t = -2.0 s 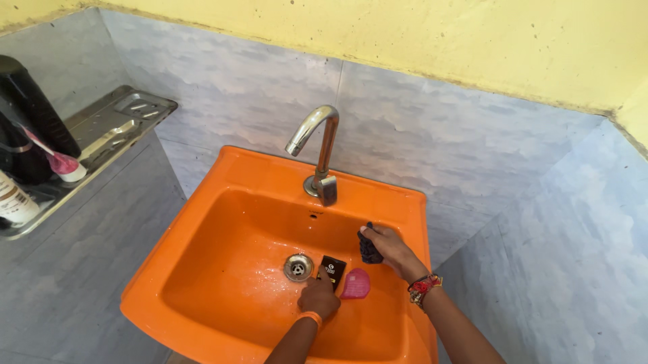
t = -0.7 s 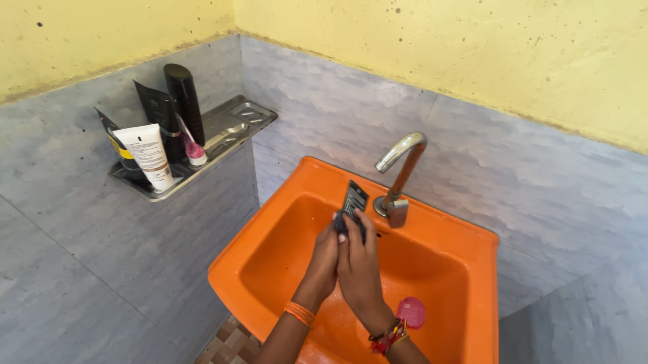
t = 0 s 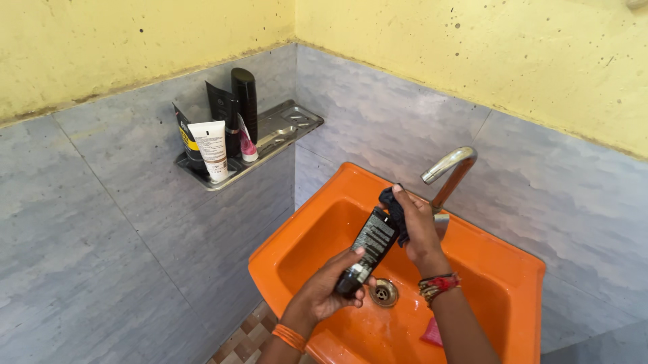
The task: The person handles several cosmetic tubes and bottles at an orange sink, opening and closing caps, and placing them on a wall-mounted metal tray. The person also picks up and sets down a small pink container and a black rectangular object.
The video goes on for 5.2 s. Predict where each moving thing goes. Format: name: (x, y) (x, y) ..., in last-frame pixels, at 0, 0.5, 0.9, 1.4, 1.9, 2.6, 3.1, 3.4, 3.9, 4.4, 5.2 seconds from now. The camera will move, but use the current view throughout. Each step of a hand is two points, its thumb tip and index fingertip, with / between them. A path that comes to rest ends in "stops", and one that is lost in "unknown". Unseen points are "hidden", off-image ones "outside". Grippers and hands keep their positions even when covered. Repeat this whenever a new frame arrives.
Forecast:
black Beardo tube with yellow stripes: (369, 250) (361, 257) (363, 265) (341, 223) (364, 262) (331, 226) (371, 271) (364, 261) (348, 241) (362, 258) (356, 214)
dark cloth: (395, 210) (388, 233) (366, 216) (342, 242) (365, 196) (333, 249) (367, 213) (382, 208) (366, 246) (380, 258) (371, 240)
left hand: (358, 248)/(365, 255) (353, 258)/(351, 263) (366, 250)/(364, 237) (326, 221)/(349, 234) (358, 240)/(375, 261) (326, 230)/(348, 234) (362, 254)/(372, 267) (353, 247)/(368, 261) (332, 220)/(343, 239) (366, 267)/(355, 255) (349, 219)/(369, 231)
right hand: (399, 187)/(386, 197) (397, 214)/(383, 215) (372, 217)/(358, 215) (341, 255)/(339, 235) (366, 201)/(364, 194) (330, 260)/(328, 244) (357, 211)/(358, 209) (380, 209)/(374, 201) (371, 248)/(356, 245) (378, 244)/(367, 256) (368, 244)/(371, 230)

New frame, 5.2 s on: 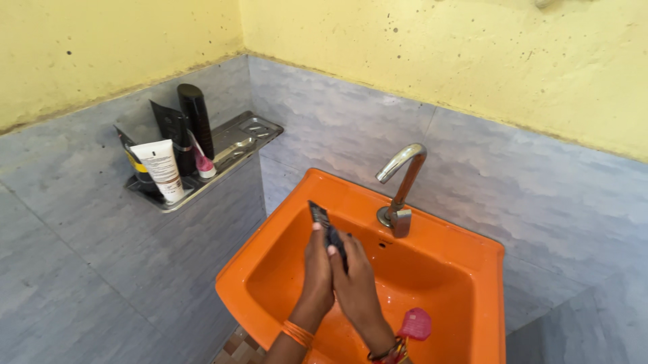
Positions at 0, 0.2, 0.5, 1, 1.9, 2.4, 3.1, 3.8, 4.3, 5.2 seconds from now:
black Beardo tube with yellow stripes: (321, 219) (329, 230) (344, 291) (353, 264) (325, 243) (340, 296) (335, 283) (327, 248) (341, 288) (354, 257)
dark cloth: (336, 244) (330, 251) (336, 224) (368, 217) (345, 258) (327, 243) (331, 249) (328, 267) (339, 234) (367, 224)
left hand: (315, 225)/(336, 235) (314, 236)/(339, 243) (332, 247)/(357, 271) (351, 258)/(360, 276) (315, 234)/(329, 248) (318, 260)/(340, 261) (323, 264)/(346, 275) (311, 257)/(336, 260) (337, 267)/(346, 250) (336, 258)/(351, 273)
right hand: (333, 248)/(336, 234) (329, 260)/(324, 244) (331, 232)/(328, 213) (360, 212)/(354, 223) (339, 259)/(337, 256) (327, 248)/(326, 233) (331, 257)/(331, 236) (329, 281)/(324, 260) (342, 241)/(337, 227) (367, 225)/(348, 226)

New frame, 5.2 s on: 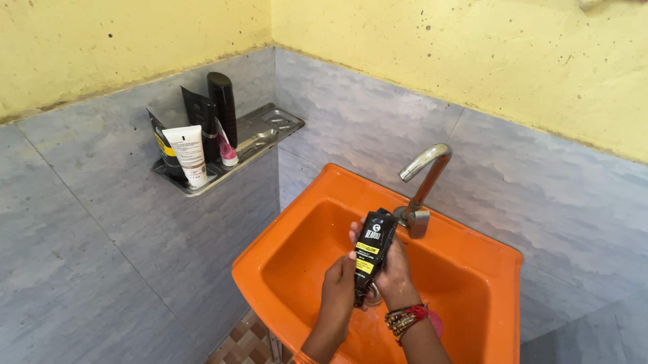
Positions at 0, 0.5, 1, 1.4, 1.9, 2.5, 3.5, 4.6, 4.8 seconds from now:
black Beardo tube with yellow stripes: (370, 253) (351, 233) (379, 289) (373, 266) (373, 259) (367, 254) (379, 270) (373, 275) (362, 234)
dark cloth: (385, 220) (370, 241) (383, 227) (380, 234) (382, 246) (375, 235) (382, 226) (376, 240) (371, 247)
left hand: (353, 252)/(366, 269) (358, 226)/(365, 231) (373, 269)/(387, 270) (366, 250)/(381, 254) (369, 249)/(383, 257) (363, 244)/(373, 243) (374, 252)/(388, 261) (368, 259)/(379, 264) (359, 244)/(369, 241)
right hand: (384, 221)/(365, 221) (367, 246)/(356, 240) (385, 228)/(383, 214) (376, 236)/(378, 224) (373, 239)/(377, 234) (373, 232)/(363, 231) (376, 223)/(373, 213) (372, 241)/(368, 225) (369, 249)/(362, 232)

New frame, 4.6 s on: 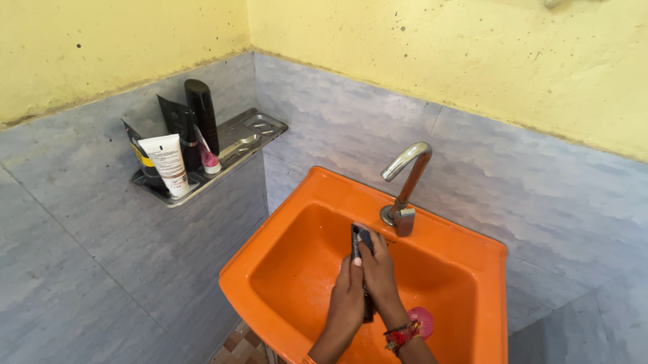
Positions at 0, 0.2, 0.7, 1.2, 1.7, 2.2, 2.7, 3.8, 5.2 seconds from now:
black Beardo tube with yellow stripes: (362, 275) (350, 234) (357, 294) (363, 291) (343, 264) (360, 265) (353, 247) (353, 276) (363, 292)
dark cloth: (364, 240) (360, 247) (355, 248) (388, 255) (365, 264) (368, 250) (361, 249) (365, 286) (371, 272)
left hand: (357, 259)/(368, 263) (348, 245)/(358, 241) (348, 264)/(355, 276) (350, 273)/(365, 287) (329, 254)/(346, 269) (357, 264)/(372, 271) (346, 245)/(363, 248) (349, 270)/(363, 283) (373, 301)/(366, 286)
right hand: (360, 241)/(356, 225) (357, 249)/(350, 233) (353, 252)/(352, 239) (399, 236)/(386, 240) (358, 260)/(356, 256) (364, 252)/(364, 235) (358, 252)/(354, 236) (364, 290)/(358, 283) (362, 270)/(363, 265)

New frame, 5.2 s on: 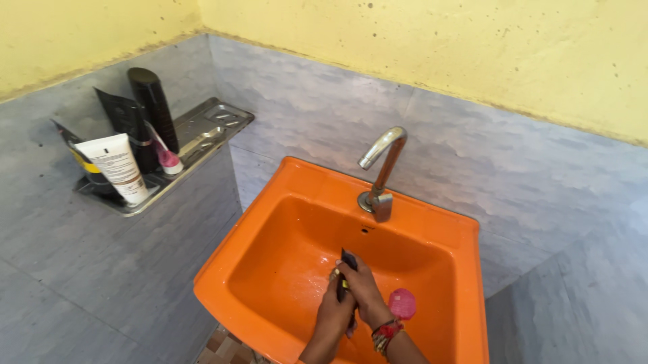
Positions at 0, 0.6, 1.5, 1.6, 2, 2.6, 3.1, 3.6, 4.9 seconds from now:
black Beardo tube with yellow stripes: (343, 283) (342, 273) (333, 276) (333, 275) (331, 274) (330, 272) (330, 273) (345, 284) (361, 301)
dark cloth: (349, 262) (352, 261) (344, 254) (345, 253) (343, 252) (342, 250) (342, 250) (351, 260) hidden
white cosmetic tube: (116, 168) (116, 168) (140, 170) (143, 170) (154, 171) (154, 191) (179, 189) (315, 254) (334, 301)
left hand: (354, 291)/(346, 276) (340, 303)/(325, 273) (147, 173)/(134, 158) (147, 170)/(136, 160) (161, 182)/(146, 169) (163, 201)/(169, 187) (190, 197)/(194, 177) (313, 237)/(315, 238) (338, 290)/(319, 277)
right hand: (340, 261)/(341, 256) (333, 264)/(336, 262) (326, 260)/(331, 260) (326, 260)/(331, 259) (324, 258)/(329, 257) (323, 255)/(328, 255) (324, 256)/(329, 256) (337, 260)/(337, 264) (366, 268)/(350, 290)

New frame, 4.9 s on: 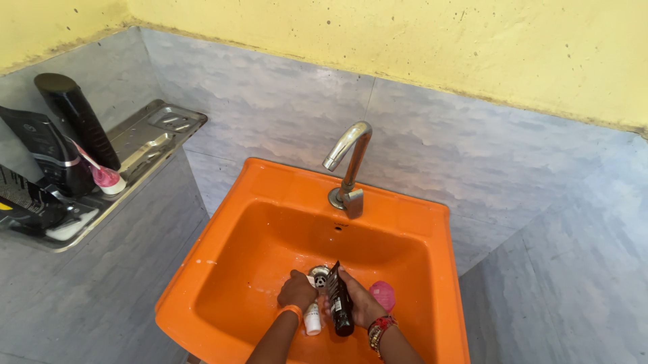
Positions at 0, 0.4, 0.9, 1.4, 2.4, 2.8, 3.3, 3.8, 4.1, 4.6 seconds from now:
black Beardo tube with yellow stripes: (339, 300) (334, 282) (334, 283) (336, 275) (346, 283) (332, 271) (339, 295) (345, 290) (341, 287) (318, 271)
dark cloth: hidden (345, 259) (341, 263) (346, 256) (355, 264) (341, 257) (320, 262) (350, 251) (342, 247) (343, 265)
short black tube with yellow band: (22, 202) (22, 202) (22, 202) (17, 178) (291, 278) (286, 289) stops
left hand: (316, 290)/(296, 279) (335, 251)/(337, 264) (217, 236)/(182, 233) (70, 189)/(23, 189) (309, 292)/(280, 268) (332, 252)/(331, 260) (329, 271)/(342, 285) (331, 292)/(341, 296) (338, 292)/(345, 290) (317, 264)/(328, 277)
right hand: (342, 266)/(327, 291) (341, 255)/(330, 258) (331, 263)/(327, 266) (333, 255)/(332, 259) (342, 260)/(342, 268) (338, 259)/(328, 267) (318, 261)/(316, 257) (341, 248)/(348, 255) (341, 248)/(341, 241) (327, 262)/(331, 255)

